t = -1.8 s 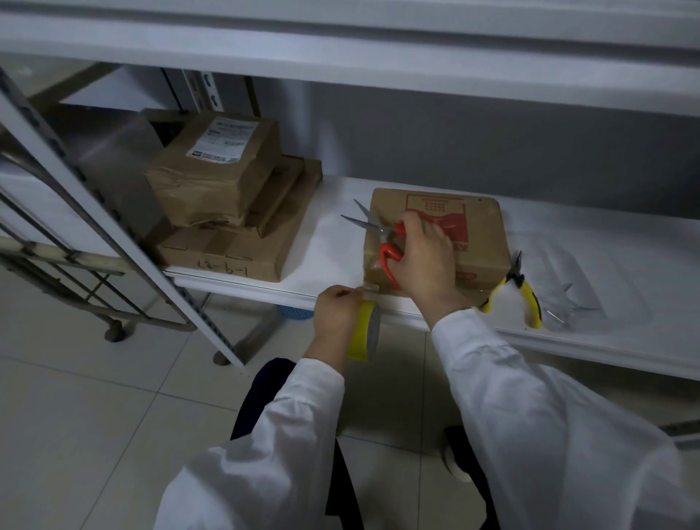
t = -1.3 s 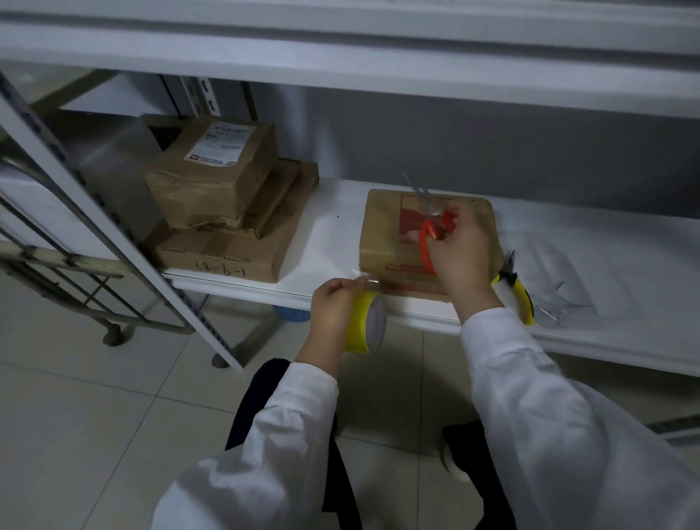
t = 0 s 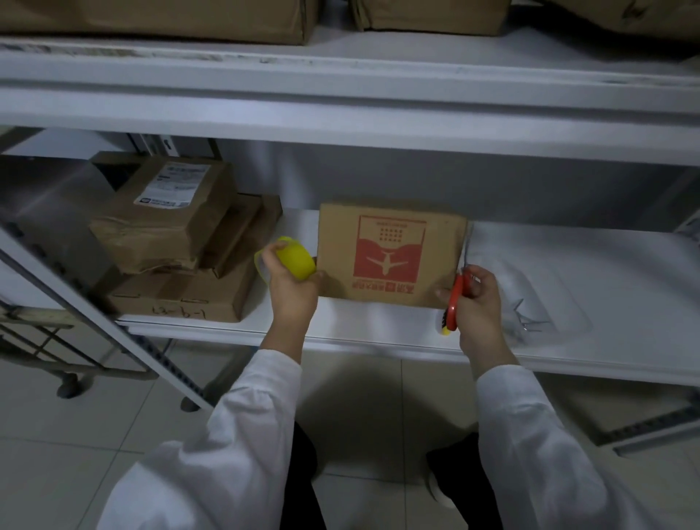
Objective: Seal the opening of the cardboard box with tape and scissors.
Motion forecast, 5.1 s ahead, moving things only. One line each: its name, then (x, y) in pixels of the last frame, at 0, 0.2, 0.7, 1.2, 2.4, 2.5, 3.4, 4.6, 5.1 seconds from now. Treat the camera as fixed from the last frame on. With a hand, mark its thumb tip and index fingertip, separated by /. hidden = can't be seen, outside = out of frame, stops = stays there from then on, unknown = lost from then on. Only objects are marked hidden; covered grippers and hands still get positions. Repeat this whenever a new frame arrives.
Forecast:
cardboard box with red airplane print: (390, 255) (384, 265) (381, 267) (370, 279) (352, 271) stops
yellow tape roll: (287, 260) (284, 277) (286, 294) (277, 295) (404, 341) (404, 342) (397, 336) (392, 337) (390, 340)
red-handled scissors: (459, 279) (452, 291) (464, 282) (462, 270) (439, 270) (436, 270) (436, 264) (424, 256) (422, 266)
left hand: (321, 277)/(287, 244) (315, 290)/(287, 260) (321, 283)/(278, 269) (306, 285)/(267, 272) (420, 304)/(419, 296) (419, 301)/(420, 296) (403, 288)/(408, 287) (409, 312)/(404, 292) (410, 309)/(413, 298)
right hand: (434, 291)/(460, 268) (429, 304)/(456, 278) (448, 288)/(456, 274) (432, 259)/(458, 263) (413, 297)/(424, 254) (410, 295)/(423, 257) (408, 278)/(419, 249) (397, 278)/(411, 241) (405, 283)/(415, 256)

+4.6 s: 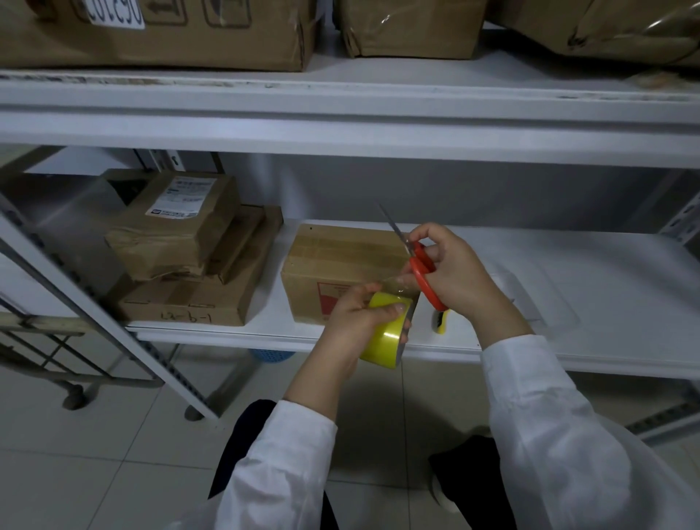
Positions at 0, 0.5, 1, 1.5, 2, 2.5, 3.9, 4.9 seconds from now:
yellow tape roll: (387, 330) (385, 334) (396, 342) stops
red-handled scissors: (415, 255) (413, 264) (406, 243) (400, 250) (404, 249) (425, 259) (450, 311) (446, 324)
left hand: (402, 307)/(397, 289) (404, 304)/(406, 295) (397, 290)/(399, 293) (393, 304)/(391, 302) (396, 293)/(398, 302) (401, 300)/(401, 303) (391, 299)/(391, 304) (391, 302)/(391, 307)
right hand: (391, 276)/(402, 242) (398, 281)/(406, 255) (393, 261)/(397, 234) (391, 270)/(397, 237) (379, 267)/(404, 237) (399, 269)/(432, 244) (426, 337)/(451, 308) (420, 349)/(447, 331)

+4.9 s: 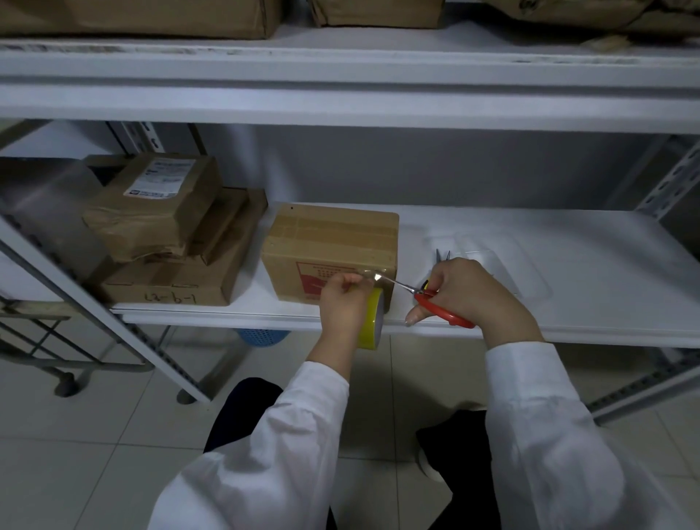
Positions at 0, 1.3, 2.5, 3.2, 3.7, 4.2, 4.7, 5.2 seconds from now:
yellow tape roll: (371, 318) (370, 317) (361, 315) (355, 315) (292, 309) (271, 293) (272, 297) (274, 316)
red-handled scissors: (421, 295) (426, 296) (427, 298) (368, 251) (358, 250) (389, 251) (374, 224) (296, 246)
left hand: (369, 277)/(368, 280) (368, 276)/(365, 278) (366, 278)/(361, 277) (356, 279)/(355, 281) (278, 274)/(283, 274) (278, 251)/(257, 256) (253, 260)/(261, 256) (281, 278)/(281, 273)
right hand: (395, 318)/(422, 302) (402, 320)/(426, 298) (405, 322)/(430, 312) (373, 263)/(373, 234) (362, 262)/(368, 238) (393, 262)/(392, 242) (342, 244)/(357, 205) (271, 272)/(278, 237)

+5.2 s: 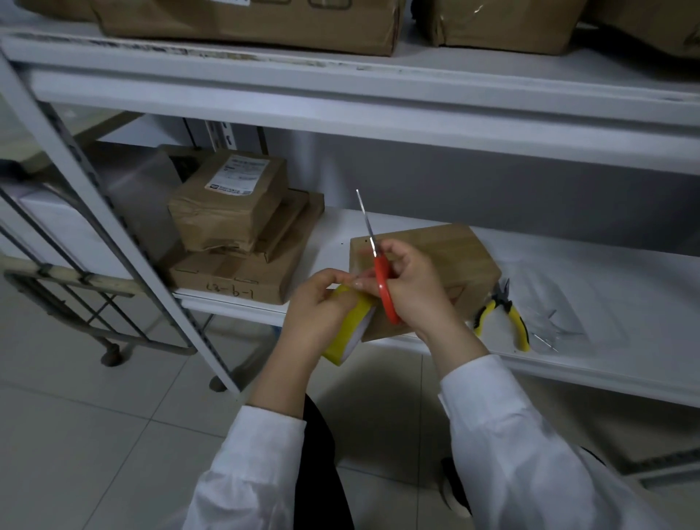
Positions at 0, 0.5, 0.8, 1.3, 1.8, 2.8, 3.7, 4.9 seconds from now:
yellow tape roll: (348, 327) (351, 332) (348, 312) (343, 295) (341, 300) (337, 312) (339, 321) (346, 323)
red-handled scissors: (378, 260) (407, 253) (419, 251) (394, 250) (389, 254) (399, 256) (406, 251) (413, 339)
left hand: (357, 290)/(361, 286) (373, 283)/(362, 279) (380, 284)/(356, 270) (350, 262)/(351, 261) (349, 266)/(353, 267) (347, 275)/(346, 282) (358, 298)/(358, 291) (357, 284)/(360, 293)
right hand: (348, 282)/(363, 249) (371, 273)/(388, 243) (382, 264)/(404, 237) (385, 263)/(386, 238) (385, 262)/(390, 240) (381, 267)/(404, 247) (384, 265)/(409, 236) (387, 347)/(406, 350)

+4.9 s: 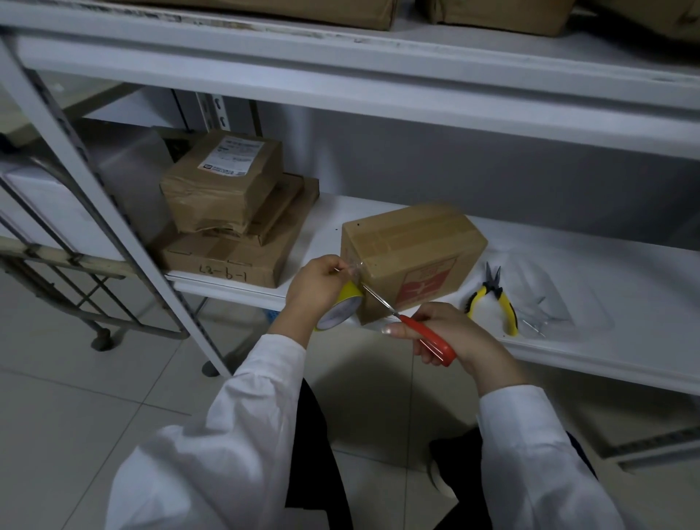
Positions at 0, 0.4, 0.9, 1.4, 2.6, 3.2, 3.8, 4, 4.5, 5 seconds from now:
cardboard box with red airplane print: (413, 260) (413, 260) (413, 260) (409, 255) (403, 261) (395, 259) stops
yellow tape roll: (339, 305) (338, 304) (340, 305) (311, 303) (349, 285) (319, 289) (347, 286) (336, 288) (319, 260) (328, 249)
red-handled scissors: (405, 319) (401, 317) (399, 253) (382, 251) (459, 257) (381, 240) (388, 238) (375, 235) (391, 228) (385, 236)
left hand: (351, 266)/(353, 275) (350, 266)/(353, 276) (354, 269)/(357, 278) (321, 275)/(326, 278) (373, 247)/(354, 257) (332, 245)/(340, 251) (377, 284)/(367, 253) (357, 294)/(346, 258) (338, 263)/(338, 232) (343, 255)/(353, 239)
right hand: (379, 326)/(398, 330) (378, 327)/(396, 327) (369, 271)/(401, 238) (376, 252)/(389, 235) (433, 253)/(463, 241) (346, 257)/(370, 229) (360, 258)/(375, 227) (344, 255)/(364, 223) (369, 235)/(383, 222) (383, 233)/(386, 228)

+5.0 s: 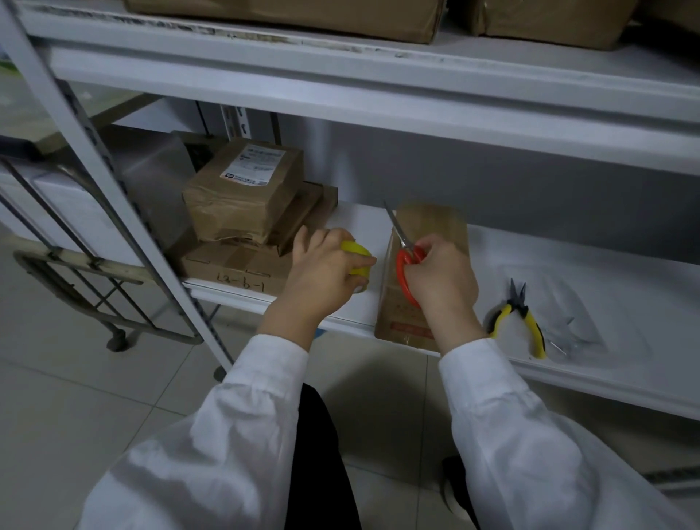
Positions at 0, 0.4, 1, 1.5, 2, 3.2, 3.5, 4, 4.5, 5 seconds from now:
yellow tape roll: (351, 264) (357, 264) (357, 288) (365, 296) (374, 322) (368, 346) (378, 339) stops
red-handled scissors: (410, 252) (413, 251) (414, 251) (437, 258) (438, 262) (423, 270) (431, 265) (466, 325) (467, 368) (459, 363)
left hand: (366, 271)/(376, 254) (371, 268)/(380, 252) (372, 285)/(381, 272) (387, 294)/(395, 277) (391, 279)/(387, 278) (393, 311)/(391, 308) (401, 302)/(403, 306) (405, 296)/(408, 303) (397, 300)/(400, 308) (402, 299)/(401, 303)
right hand: (408, 249)/(412, 244) (409, 249)/(415, 244) (409, 262)/(426, 241) (417, 275)/(435, 244) (416, 282)/(433, 246) (421, 279)/(428, 255) (422, 277)/(436, 249) (432, 327)/(445, 325) (436, 363)/(442, 370) (428, 357)/(441, 360)

